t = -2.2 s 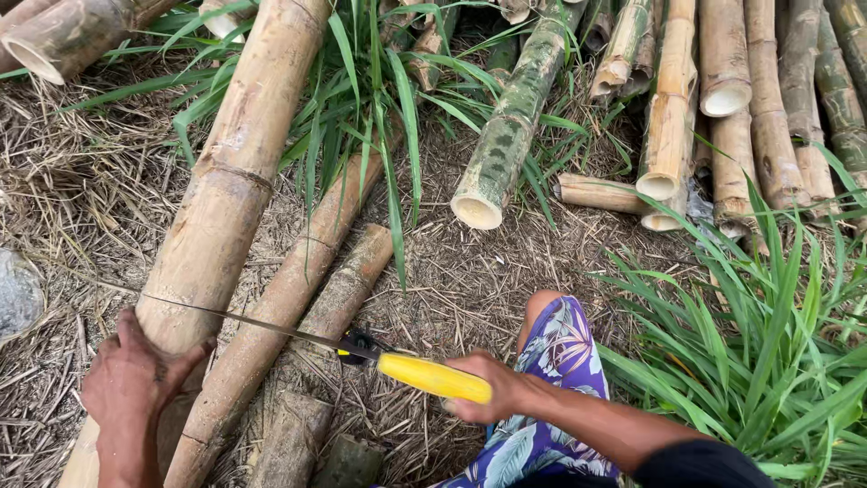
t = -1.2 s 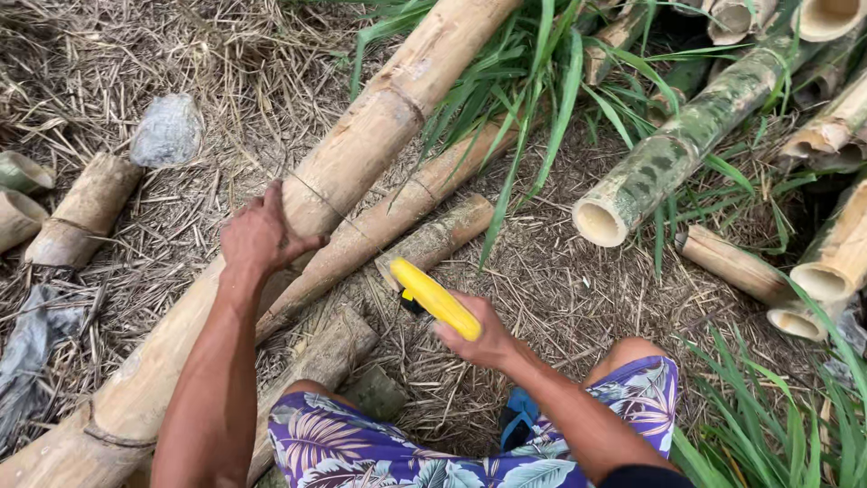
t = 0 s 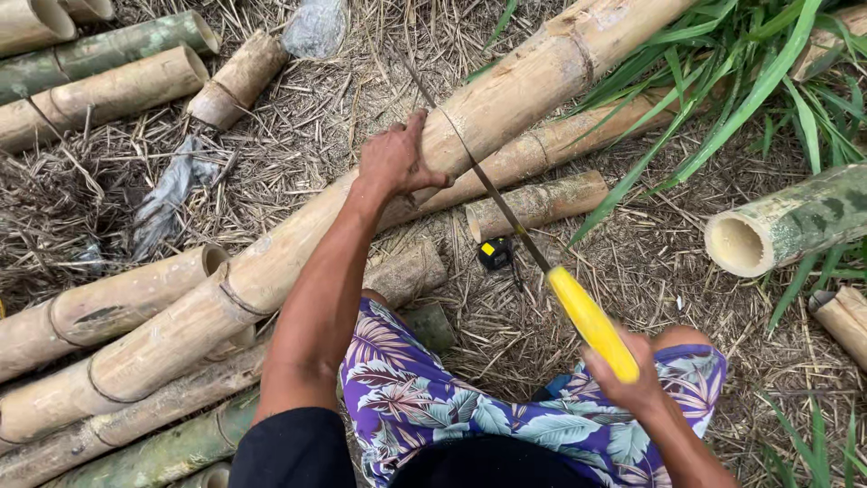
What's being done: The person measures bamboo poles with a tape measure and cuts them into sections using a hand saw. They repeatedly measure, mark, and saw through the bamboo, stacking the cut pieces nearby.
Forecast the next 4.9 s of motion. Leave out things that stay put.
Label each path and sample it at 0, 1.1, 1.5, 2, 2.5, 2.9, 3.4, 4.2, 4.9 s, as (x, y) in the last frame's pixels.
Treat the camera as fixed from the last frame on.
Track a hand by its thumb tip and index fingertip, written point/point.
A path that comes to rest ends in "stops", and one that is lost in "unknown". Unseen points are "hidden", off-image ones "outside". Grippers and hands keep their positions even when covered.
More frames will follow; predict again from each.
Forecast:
hand saw with yellow handle: (526, 241) (505, 203) (465, 128) (463, 155) (519, 237) (564, 307) (526, 260) (505, 222) (458, 148)
short tan bamboo section: (237, 296) (294, 296) (310, 286) (276, 300) (261, 299) (253, 297) (256, 291) (269, 290) (277, 294)
long tan bamboo pole: (569, 57) (585, 29) (588, 49) (567, 42) (548, 53) (546, 62) (539, 67) (544, 69) (552, 68)
left hand: (448, 187)/(418, 111) (450, 189)/(423, 135) (455, 187)/(432, 132) (441, 185)/(416, 131) (434, 185)/(404, 128) (425, 188)/(398, 134) (426, 185)/(405, 131) (439, 188)/(406, 142) (442, 184)/(412, 137)
right hand: (580, 342)/(579, 325) (563, 285)/(564, 280) (518, 225)/(523, 231) (540, 264)/(540, 259) (575, 318)/(576, 312) (627, 403)/(622, 377) (589, 363)/(587, 346) (556, 308)/(562, 304) (518, 251)/(520, 245)

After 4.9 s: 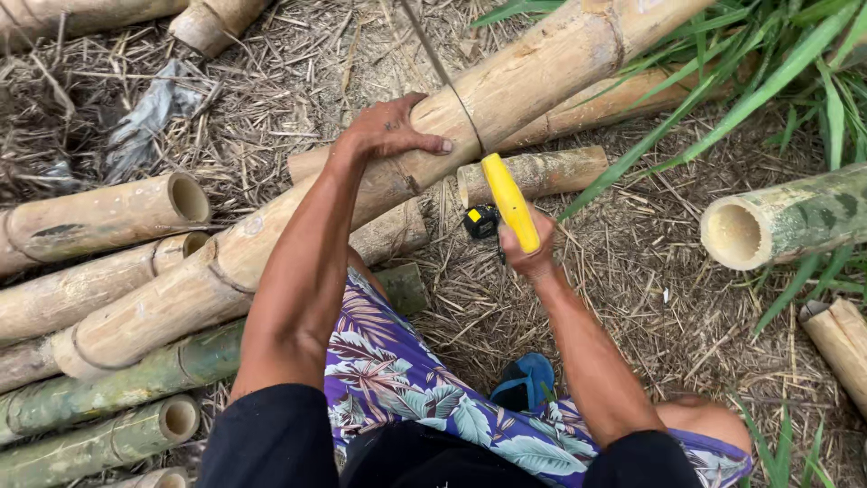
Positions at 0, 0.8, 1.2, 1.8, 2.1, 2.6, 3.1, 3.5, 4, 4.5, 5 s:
hand saw with yellow handle: (467, 119) (528, 279) (477, 150) (488, 181) (531, 260) (564, 328) (555, 291) (492, 137) (498, 149) (546, 180) (541, 186)
short tan bamboo section: (257, 244) (234, 246) (254, 250) (243, 251) (248, 247) (278, 233) (326, 211) (336, 214) (326, 214) (259, 266) (272, 270)
long tan bamboo pole: (583, 47) (554, 62) (565, 67) (584, 49) (552, 63) (554, 64) (554, 48) stops
left hand: (445, 155)/(421, 99) (430, 158)/(411, 108) (438, 158)/(419, 105) (430, 156)/(417, 100) (425, 162)/(411, 103) (419, 156)/(411, 103) (407, 132)/(414, 95) (405, 119)/(412, 87) (405, 116)/(411, 102) (398, 191)/(389, 135) (350, 246)/(372, 241)
right hand: (512, 236)/(515, 230) (575, 388)/(574, 374) (526, 268)/(530, 260) (538, 301)/(539, 292) (575, 356)/(579, 338) (611, 437)/(605, 409) (603, 417)/(598, 399) (539, 261)/(544, 259) (546, 255)/(548, 253) (538, 252)/(540, 217) (439, 128)/(448, 111)

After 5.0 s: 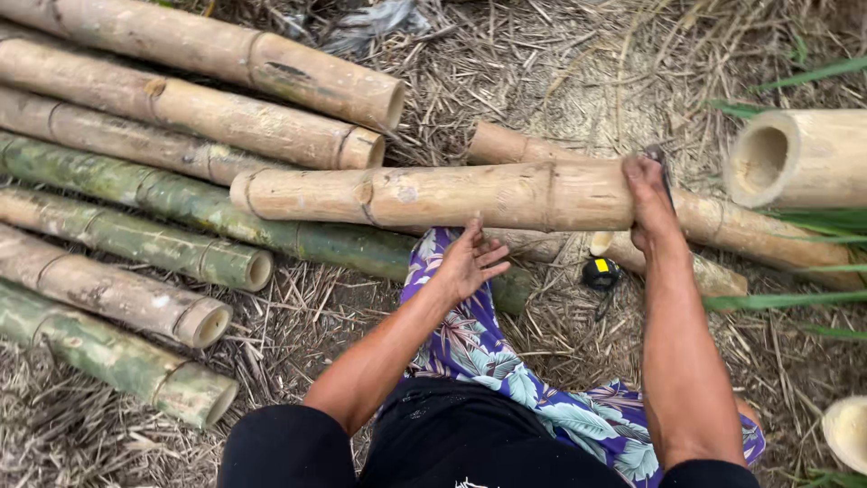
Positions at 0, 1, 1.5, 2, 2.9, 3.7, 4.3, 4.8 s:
hand saw with yellow handle: (677, 279) (685, 304) stops
black and yellow tape measure: (600, 272) (600, 272) (600, 272) (600, 272) (600, 272) (607, 283) (611, 289) (543, 247)
short tan bamboo section: (433, 197) outside stops
long tan bamboo pole: (806, 159) (806, 159) (806, 159) outside (539, 115) (500, 146) (499, 138) (499, 138)
left hand: (475, 219)/(485, 227) (230, 192)/(203, 186) (632, 213)/(632, 170) (757, 245)/(750, 235) (165, 104)/(131, 73) (464, 191)/(476, 115) (515, 213)/(525, 191) (541, 241)/(547, 230)
right hand: (623, 169)/(631, 160) (366, 242)/(370, 190) (734, 230)/(707, 209) (790, 230)/(758, 204) (471, 202)/(481, 183) (595, 295)/(622, 281) (584, 290)/(636, 289) (595, 245)/(614, 230)

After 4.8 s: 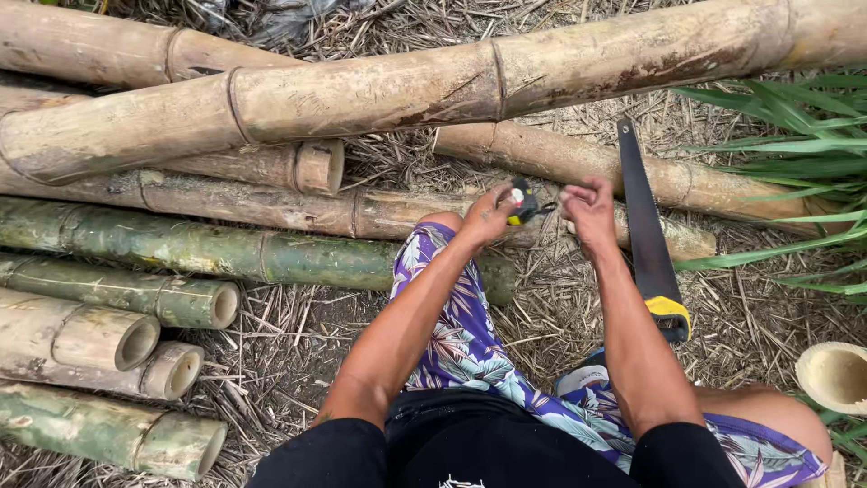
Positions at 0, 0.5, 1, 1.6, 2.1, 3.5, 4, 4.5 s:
black and yellow tape measure: (520, 205) (478, 182) (513, 188) (516, 220) (626, 209) (350, 164) (569, 89) (692, 104)
left hand: (516, 199)/(520, 187) (467, 181)/(462, 179) (502, 186)/(491, 164) (494, 204)/(498, 194) (231, 127)/(239, 127) (199, 123)/(202, 123) (334, 102)/(337, 99) (571, 98)/(568, 90)
right hand: (566, 198)/(582, 182) (509, 242)/(513, 233) (549, 225)/(535, 220) (502, 202)/(496, 164) (592, 192)/(586, 180) (321, 138)/(335, 145) (541, 48)/(565, 42) (681, 58)/(709, 55)

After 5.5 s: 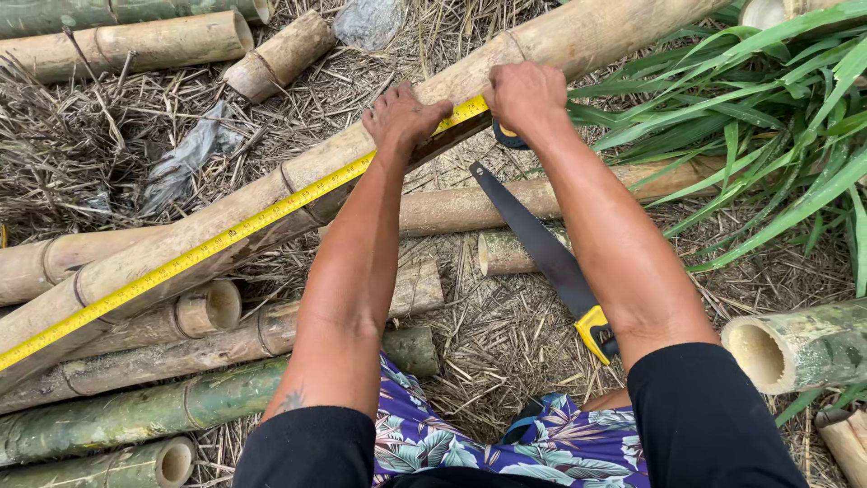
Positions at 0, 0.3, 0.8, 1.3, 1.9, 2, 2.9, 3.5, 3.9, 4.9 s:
hand saw with yellow handle: (553, 260) (553, 260) (553, 260) (553, 260) (555, 276) (562, 274) (610, 255) (454, 166) (477, 227) (404, 67)
black and yellow tape measure: (512, 131) (498, 230) (486, 315) (453, 318) stops
left hand: (450, 111)/(406, 88) (450, 108)/(408, 82) (456, 110)/(414, 79) (457, 112)/(416, 83) (445, 105)/(405, 83) (445, 103)/(404, 79) (447, 97)/(410, 70) (438, 109)/(395, 79) (440, 108)/(400, 80) (442, 167)/(402, 87)
right hand: (490, 95)/(500, 90) (452, 229)/(453, 220) (451, 306)/(456, 301) (531, 303)/(541, 287) (604, 342)/(641, 315) (604, 343)/(643, 312) (576, 354)/(582, 349) (510, 253)/(518, 247) (545, 341)/(548, 329) (454, 141)/(455, 144)

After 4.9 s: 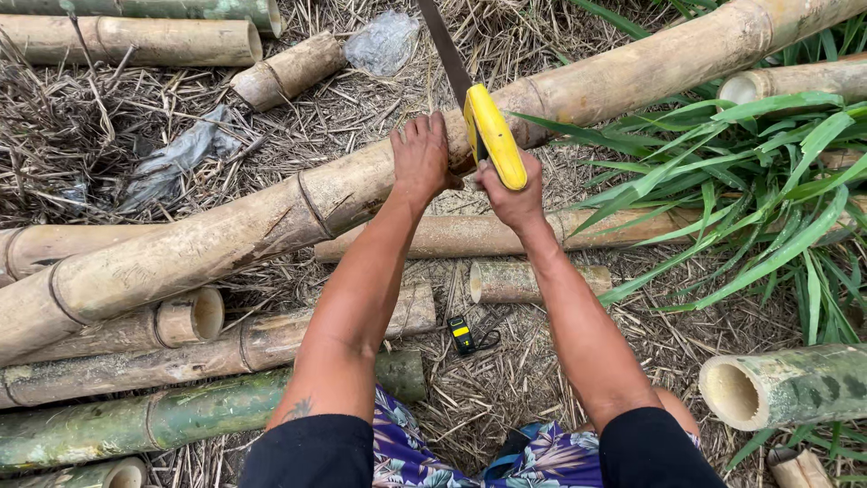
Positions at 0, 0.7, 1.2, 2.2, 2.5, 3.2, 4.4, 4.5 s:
hand saw with yellow handle: (463, 88) (476, 109) (469, 99) (526, 250) (493, 152) (537, 264) (539, 257) (554, 293)
right hand: (483, 163)/(483, 166) (497, 189)/(497, 199) (492, 186)/(496, 196) (546, 313)/(547, 317) (522, 250)/(523, 257) (573, 395)/(570, 381) (581, 381)/(576, 371) (597, 408)/(594, 395)

